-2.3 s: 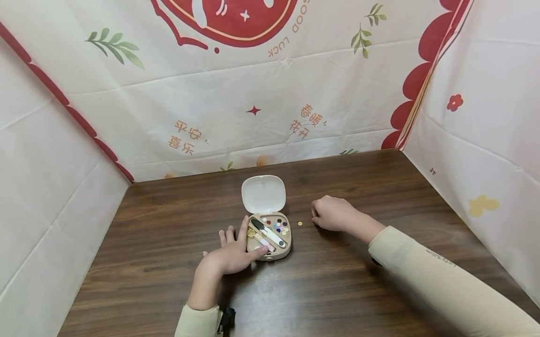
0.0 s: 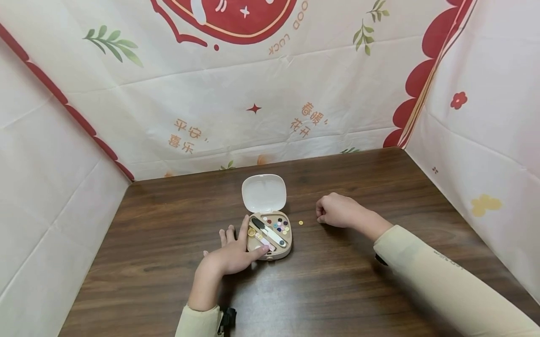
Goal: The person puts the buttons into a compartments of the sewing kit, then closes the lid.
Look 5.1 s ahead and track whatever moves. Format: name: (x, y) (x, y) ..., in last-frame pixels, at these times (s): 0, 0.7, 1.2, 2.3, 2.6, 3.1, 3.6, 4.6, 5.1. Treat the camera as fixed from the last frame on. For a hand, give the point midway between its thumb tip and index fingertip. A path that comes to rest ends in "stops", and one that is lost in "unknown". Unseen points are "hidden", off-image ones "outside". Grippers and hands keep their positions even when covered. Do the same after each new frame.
right hand: (328, 220) (311, 213) (285, 220) (299, 213) (308, 218) (311, 222) (310, 220) (283, 217) (283, 219)

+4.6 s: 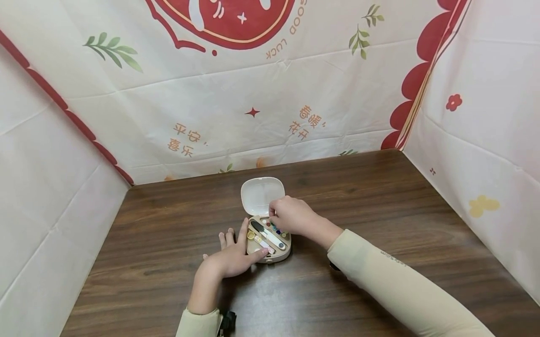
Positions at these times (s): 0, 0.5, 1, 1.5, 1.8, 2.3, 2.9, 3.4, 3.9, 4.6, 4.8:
right hand: (282, 219) (282, 221) (282, 220) (294, 210) (302, 211) (297, 211) (294, 199) (300, 192) (293, 185) (287, 186) (286, 187)

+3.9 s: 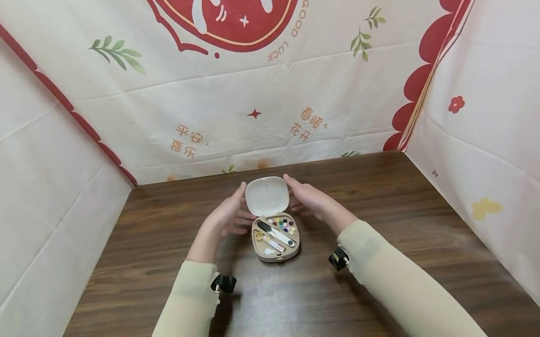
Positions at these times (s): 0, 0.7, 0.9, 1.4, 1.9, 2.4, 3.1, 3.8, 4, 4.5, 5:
left hand: (257, 193) (262, 191) (262, 191) (263, 193) (265, 194) (266, 200) (271, 216) (274, 224) (274, 225) (275, 228) (276, 231)
right hand: (295, 186) (288, 187) (287, 188) (288, 191) (289, 194) (291, 197) (295, 214) (294, 224) (295, 225) (294, 229) (295, 231)

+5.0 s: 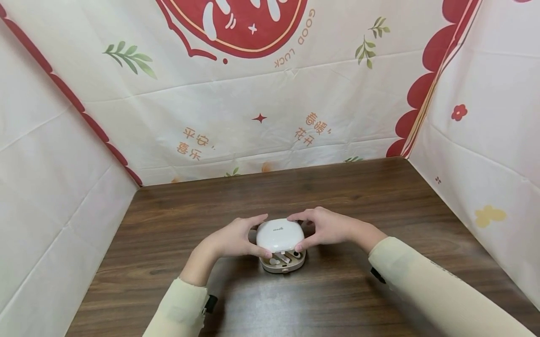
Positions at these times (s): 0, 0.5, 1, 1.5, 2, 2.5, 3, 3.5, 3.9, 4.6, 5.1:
sewing kit case with white hinged lid: (282, 245) (281, 245) (282, 245) (282, 245) (282, 246) (283, 245) (283, 246) (281, 243) (280, 231) (278, 232) (278, 243)
left hand: (280, 234) (280, 236) (280, 238) (279, 240) (282, 244) (283, 245) (282, 250) (281, 249) (280, 236) (282, 233) (281, 244)
right hand: (299, 233) (299, 236) (300, 237) (300, 239) (300, 242) (300, 242) (297, 244) (297, 246) (301, 242) (300, 243) (300, 254)

